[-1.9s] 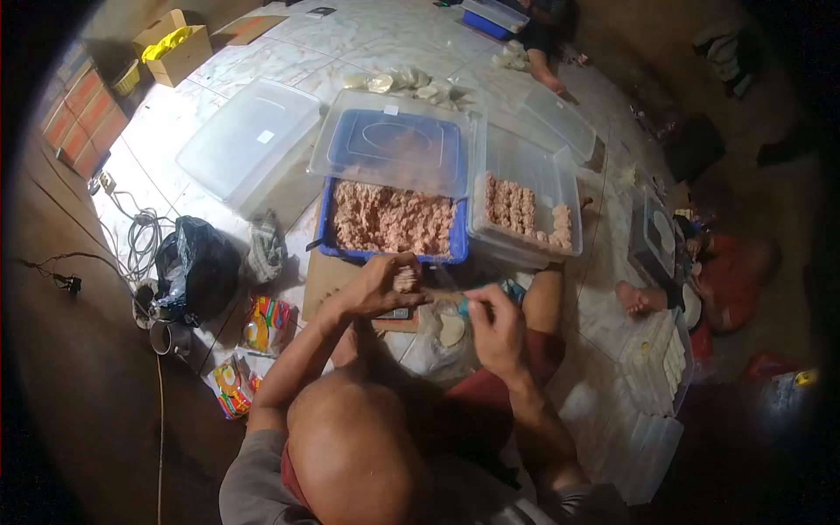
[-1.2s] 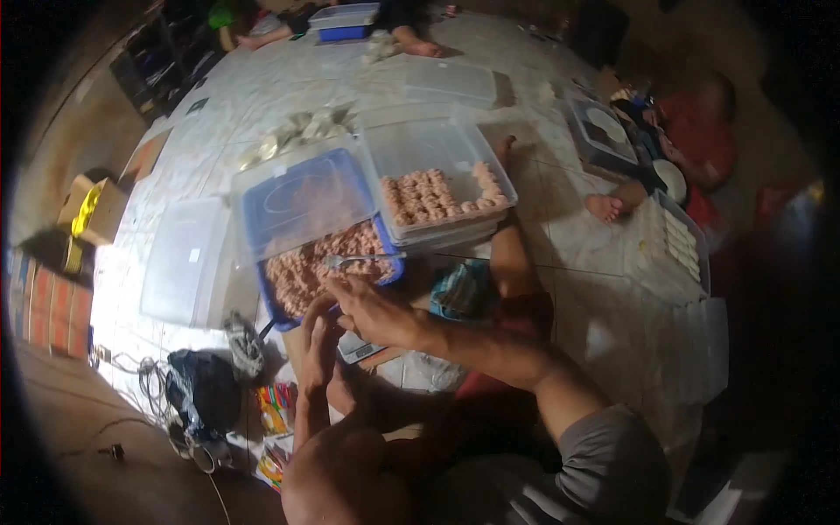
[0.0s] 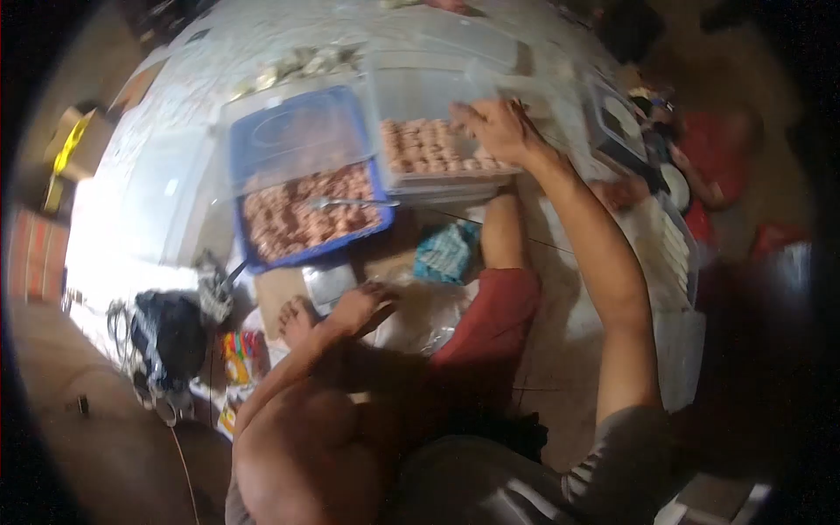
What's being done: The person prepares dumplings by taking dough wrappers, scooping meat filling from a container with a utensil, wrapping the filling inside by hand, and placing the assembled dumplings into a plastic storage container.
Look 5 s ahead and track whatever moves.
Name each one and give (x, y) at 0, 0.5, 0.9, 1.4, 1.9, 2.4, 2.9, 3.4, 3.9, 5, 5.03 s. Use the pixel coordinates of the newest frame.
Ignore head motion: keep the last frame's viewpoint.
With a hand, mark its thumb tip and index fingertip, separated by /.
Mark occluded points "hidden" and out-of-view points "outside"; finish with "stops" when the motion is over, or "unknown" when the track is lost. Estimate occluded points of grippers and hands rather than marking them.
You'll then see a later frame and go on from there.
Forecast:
metal fork: (349, 202) (326, 200) (345, 186) (340, 192) (353, 219) (337, 268) (343, 168) (334, 220) (348, 263) (354, 209) (353, 230)
dumpling wrapper with filling: hidden (409, 304) (381, 286) (366, 295) (327, 253) (293, 262) (313, 295) (313, 268) (316, 269) (306, 257) (306, 257)
left hand: (390, 309)/(394, 294) (398, 304)/(393, 290) (383, 290)/(376, 285) (376, 296)/(369, 291) (259, 245)/(320, 229) (237, 265)/(279, 235) (271, 272)/(311, 275) (264, 248)/(312, 236) (270, 239)/(323, 237) (250, 235)/(310, 224) (252, 235)/(314, 225)
right hand: (463, 121)/(460, 119) (346, 204)/(349, 205) (355, 184)/(362, 185) (354, 198)/(356, 195) (367, 224)/(365, 217) (376, 279)/(361, 270) (353, 170)/(356, 167) (362, 209)/(351, 202) (380, 262)/(369, 258) (383, 221)/(376, 213) (379, 234)/(372, 227)

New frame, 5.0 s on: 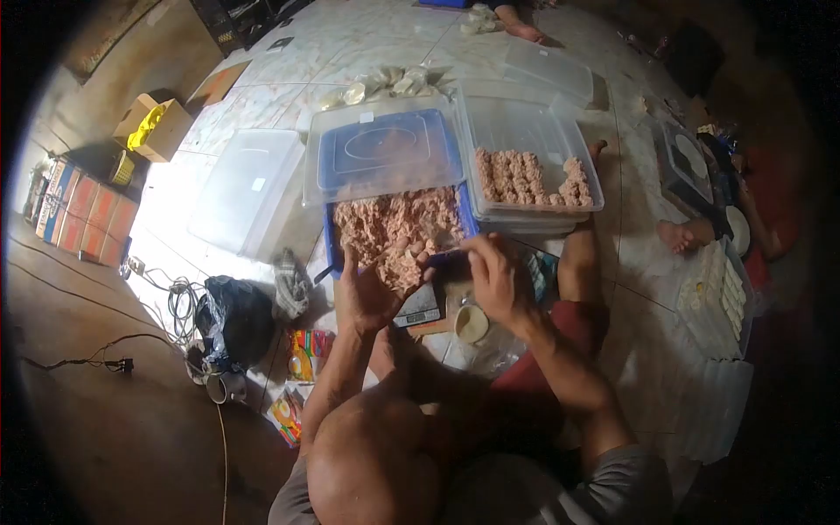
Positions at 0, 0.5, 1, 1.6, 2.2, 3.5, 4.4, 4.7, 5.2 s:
metal fork: (449, 251) (439, 287) (439, 274) (445, 267) (441, 306) (461, 298) (468, 282) (453, 301) (464, 266)
dumpling wrapper with filling: (399, 270) (403, 276) (428, 286) (390, 273) (414, 280) (398, 284) (408, 292) (420, 295) (394, 287)
left hand: (348, 242)/(409, 241) (356, 247)/(408, 241) (417, 286)/(419, 270) (429, 275)/(414, 260) (437, 290)/(422, 271) (433, 299)/(411, 265) (431, 316)/(425, 282) (430, 308)/(427, 282) (423, 309)/(406, 279)
right hand: (473, 258)/(466, 250) (464, 298)/(454, 292) (433, 299)/(432, 287) (458, 298)/(449, 287) (456, 307)/(450, 304) (471, 322)/(469, 325) (484, 300)/(480, 293) (477, 311)/(476, 308) (471, 287)/(473, 286)

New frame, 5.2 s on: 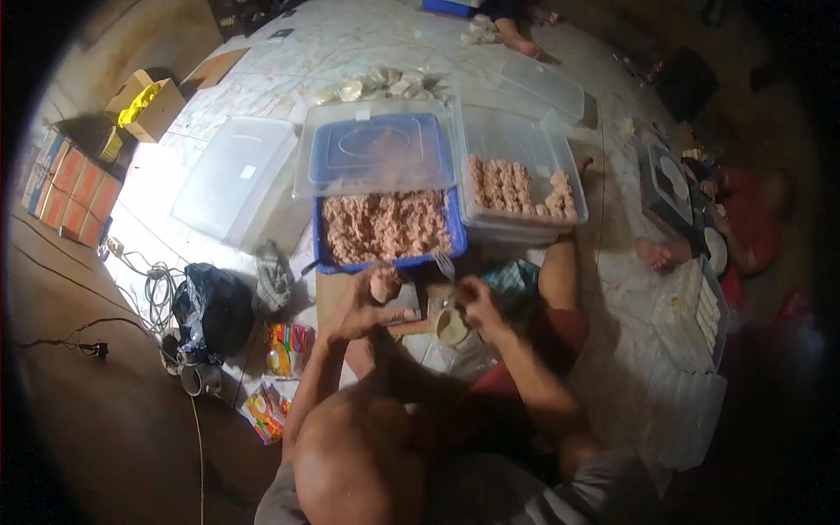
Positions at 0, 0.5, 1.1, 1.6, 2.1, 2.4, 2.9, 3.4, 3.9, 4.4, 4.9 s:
metal fork: (448, 269) (436, 297) (435, 293) (437, 288) (443, 286) (445, 254) (435, 241) (435, 241) (435, 241) (416, 236) (406, 194)
dumpling wrapper with filling: (385, 283) (407, 285) (405, 285) (406, 276) (407, 279) (398, 285) (481, 240) (546, 176) (550, 185) stops
dumpling wrapper with filling: hidden hidden hidden hidden hidden hidden hidden hidden hidden (464, 318) (444, 319)
left hand: (412, 307)/(396, 276) (422, 308)/(413, 273) (416, 301)/(413, 277) (419, 290)/(415, 270) (413, 292)/(406, 265) (418, 309)/(409, 282) (436, 295)/(436, 268) (450, 356)/(452, 340) (465, 334)/(464, 322) (459, 327)/(454, 318) (445, 329)/(445, 312)
right hand: (456, 289)/(457, 288) (464, 307)/(464, 304) (450, 302)/(452, 301) (451, 304)/(452, 302) (457, 296)/(458, 294) (465, 276)/(466, 272) (480, 249)/(484, 229) (552, 183)/(546, 177) (563, 159)/(566, 163) (443, 230)/(440, 227) (415, 190)/(416, 191)

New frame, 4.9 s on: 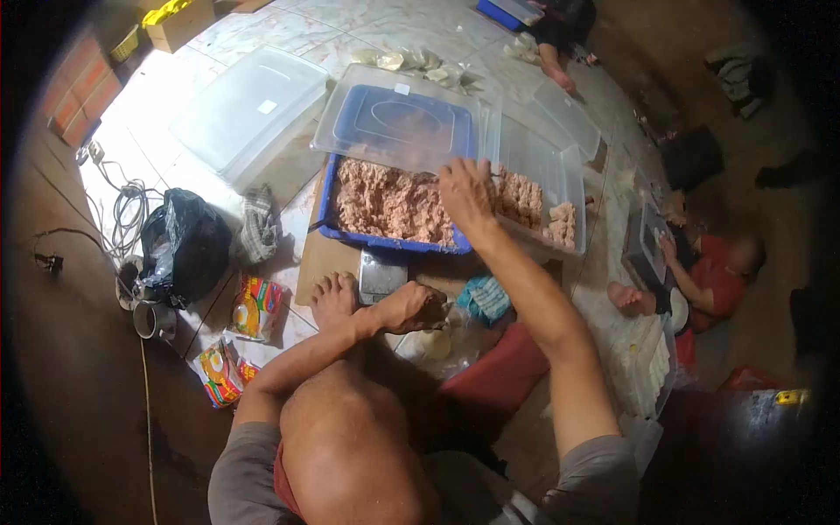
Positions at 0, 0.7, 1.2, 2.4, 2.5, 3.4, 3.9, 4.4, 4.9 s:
metal fork: (434, 180) (450, 220) (443, 239) (449, 222) (464, 214) (458, 237) (432, 242) (458, 227) (455, 221)
dumpling wrapper with filling: (440, 312) (417, 307) (425, 219) (382, 284) (393, 271) (387, 219) (393, 225) stops
left hand: (438, 323)/(442, 305) (429, 311)/(427, 304) (376, 189)/(437, 199) (371, 249)/(397, 267) (373, 232)/(409, 251) (374, 187)/(402, 189) (371, 189)/(404, 199) (371, 182)/(406, 199) (375, 187)/(409, 209)
right hand: (447, 179)/(446, 180) (470, 215)/(467, 217) (453, 258)/(451, 244) (460, 228)/(459, 229) (477, 225)/(474, 222) (471, 247)/(468, 238) (448, 253)/(443, 248) (469, 237)/(468, 231) (473, 243)/(470, 230)

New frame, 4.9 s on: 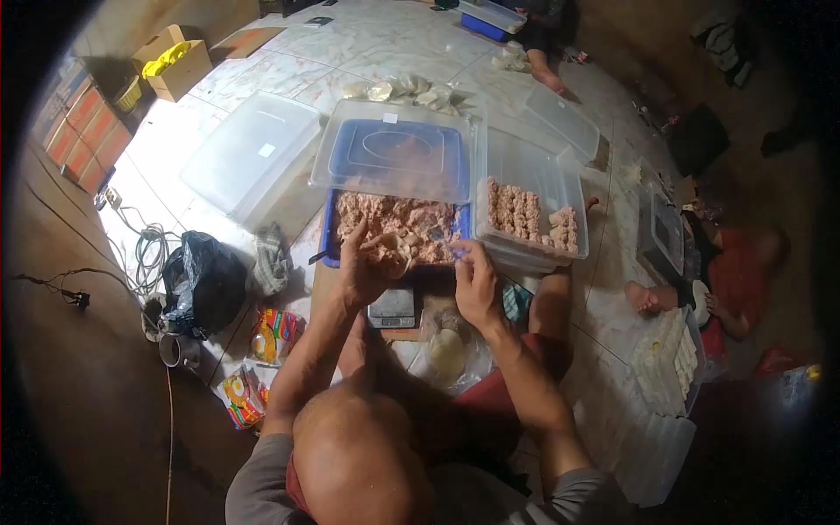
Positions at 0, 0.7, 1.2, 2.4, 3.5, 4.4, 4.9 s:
metal fork: (444, 240) (417, 271) (424, 276) (416, 284) (444, 263) (420, 315) (422, 286)
dumpling wrapper with filling: (386, 253) (393, 262) (384, 261) (390, 257) (395, 296) (398, 293) (391, 291)
left hand: (363, 217)/(399, 234) (377, 221)/(413, 240) (353, 228)/(388, 246) (348, 228)/(398, 229) (361, 238)/(418, 251) (367, 246)/(419, 263) (357, 252)/(411, 265)
right hand: (462, 259)/(457, 248) (444, 289)/(435, 280) (457, 296)/(449, 287) (447, 296)/(442, 289) (454, 273)/(451, 267) (450, 328)/(444, 322) (451, 308)/(442, 301)

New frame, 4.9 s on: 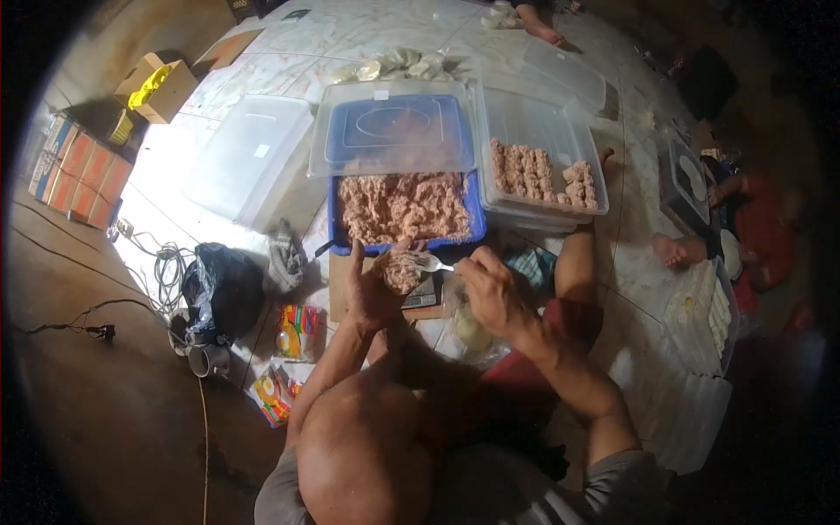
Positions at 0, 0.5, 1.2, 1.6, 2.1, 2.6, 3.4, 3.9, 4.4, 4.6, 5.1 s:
metal fork: (432, 264) (442, 251) (452, 265) (442, 300) (501, 227) (468, 275) (453, 297) (457, 286) (445, 290) (465, 261) (445, 278)
dumpling wrapper with filling: (400, 273) (429, 292) (415, 255) (422, 271) (382, 258) (392, 271) (396, 273) (391, 265) (418, 274) (403, 270) (409, 272)
left hand: (359, 238)/(418, 243) (428, 284)/(435, 266) (445, 273)/(429, 246) (437, 280)/(431, 254) (422, 273)/(396, 253) (429, 287)/(406, 253) (434, 302)/(418, 264) (429, 293)/(408, 256) (426, 274)/(416, 255) (424, 281)/(415, 260) (429, 288)/(425, 252)
right hand: (465, 284)/(455, 277) (444, 286)/(439, 278) (481, 289)/(473, 278) (455, 304)/(451, 305) (500, 249)/(486, 243) (486, 293)/(478, 280) (461, 322)/(449, 320) (465, 312)/(457, 305) (470, 299)/(469, 291) (486, 299)/(483, 293) (477, 296)/(477, 290)

